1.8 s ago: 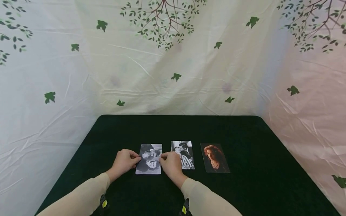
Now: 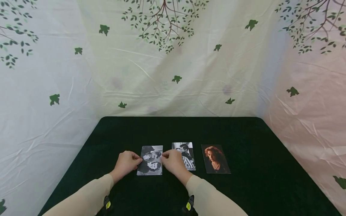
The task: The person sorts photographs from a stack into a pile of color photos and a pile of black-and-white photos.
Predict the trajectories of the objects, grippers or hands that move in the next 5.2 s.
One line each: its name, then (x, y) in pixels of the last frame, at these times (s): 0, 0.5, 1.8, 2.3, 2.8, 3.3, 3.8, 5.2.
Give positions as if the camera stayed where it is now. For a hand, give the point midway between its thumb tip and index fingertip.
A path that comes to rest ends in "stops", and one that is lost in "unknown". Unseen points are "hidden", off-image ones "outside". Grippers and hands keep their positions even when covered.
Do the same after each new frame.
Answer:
left hand: (142, 160) (159, 156) (175, 158) (176, 157) (176, 157) (176, 158) (175, 157) (174, 151)
right hand: (162, 157) (191, 151) (192, 154) (192, 155) (192, 155) (192, 155) (192, 155) (192, 150)

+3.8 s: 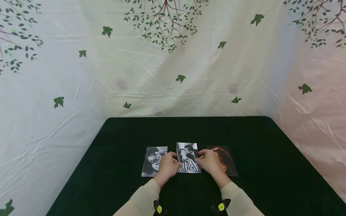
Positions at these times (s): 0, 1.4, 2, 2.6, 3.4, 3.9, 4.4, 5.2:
black-and-white photo of couple with striped jacket: (189, 158) (188, 153) (187, 147) (184, 147) (170, 151) (159, 155) (155, 157) (156, 160)
left hand: (180, 159) (179, 152) (176, 147) (173, 144) (159, 148) (148, 153) (145, 155) (146, 159)
right hand: (197, 157) (197, 151) (198, 145) (195, 145) (182, 149) (170, 153) (166, 155) (166, 157)

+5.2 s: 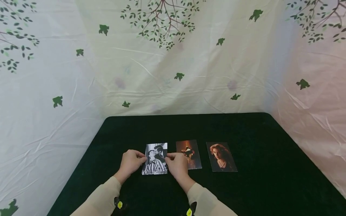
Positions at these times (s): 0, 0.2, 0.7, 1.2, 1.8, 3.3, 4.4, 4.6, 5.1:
left hand: (147, 158) (147, 158) (147, 158) (147, 158) (147, 159) (148, 159) (167, 155) (175, 154) (180, 153)
right hand: (166, 155) (166, 156) (166, 156) (166, 157) (166, 157) (166, 158) (194, 149) (198, 150) (197, 152)

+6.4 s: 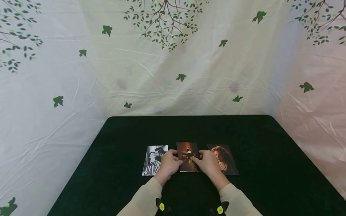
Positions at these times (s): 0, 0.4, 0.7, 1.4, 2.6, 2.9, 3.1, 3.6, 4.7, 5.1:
orange-brown color photo of dancing figures: (189, 157) (189, 157) (189, 156) (188, 155) (190, 148) (190, 147) (190, 147) (192, 145) (222, 147) (225, 152)
left hand: (180, 157) (181, 157) (181, 156) (180, 154) (178, 147) (179, 145) (179, 145) (181, 143) (210, 144) (215, 149)
right hand: (196, 155) (196, 155) (196, 154) (196, 153) (201, 144) (201, 143) (201, 142) (203, 141) (233, 143) (236, 147)

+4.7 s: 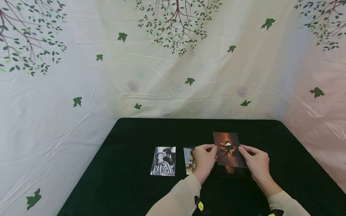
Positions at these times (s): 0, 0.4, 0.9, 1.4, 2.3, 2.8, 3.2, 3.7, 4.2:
orange-brown color photo of dancing figures: (229, 149) (232, 155) (232, 159) (230, 160) stops
left hand: (217, 146) (221, 152) (221, 155) (220, 158) stops
right hand: (240, 146) (243, 150) (243, 154) (241, 156) (239, 158) stops

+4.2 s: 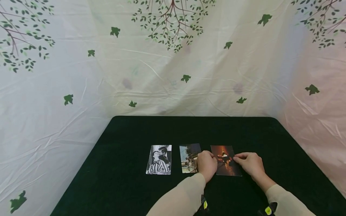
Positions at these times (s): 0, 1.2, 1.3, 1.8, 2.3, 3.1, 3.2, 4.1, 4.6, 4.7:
color photo of outdoor street scene: (191, 158) (191, 158) (191, 158) (191, 158) (191, 159) (192, 157) (192, 158) (197, 156) (209, 157) (214, 157)
left hand: (216, 157) (190, 151) (187, 152) (181, 155) (182, 155) (183, 154) (183, 154) (186, 154) (199, 154) (203, 154)
right hand: (235, 157) (229, 153) (224, 153) (204, 156) (202, 157) (201, 157) (201, 158) (207, 152) (220, 151) (224, 152)

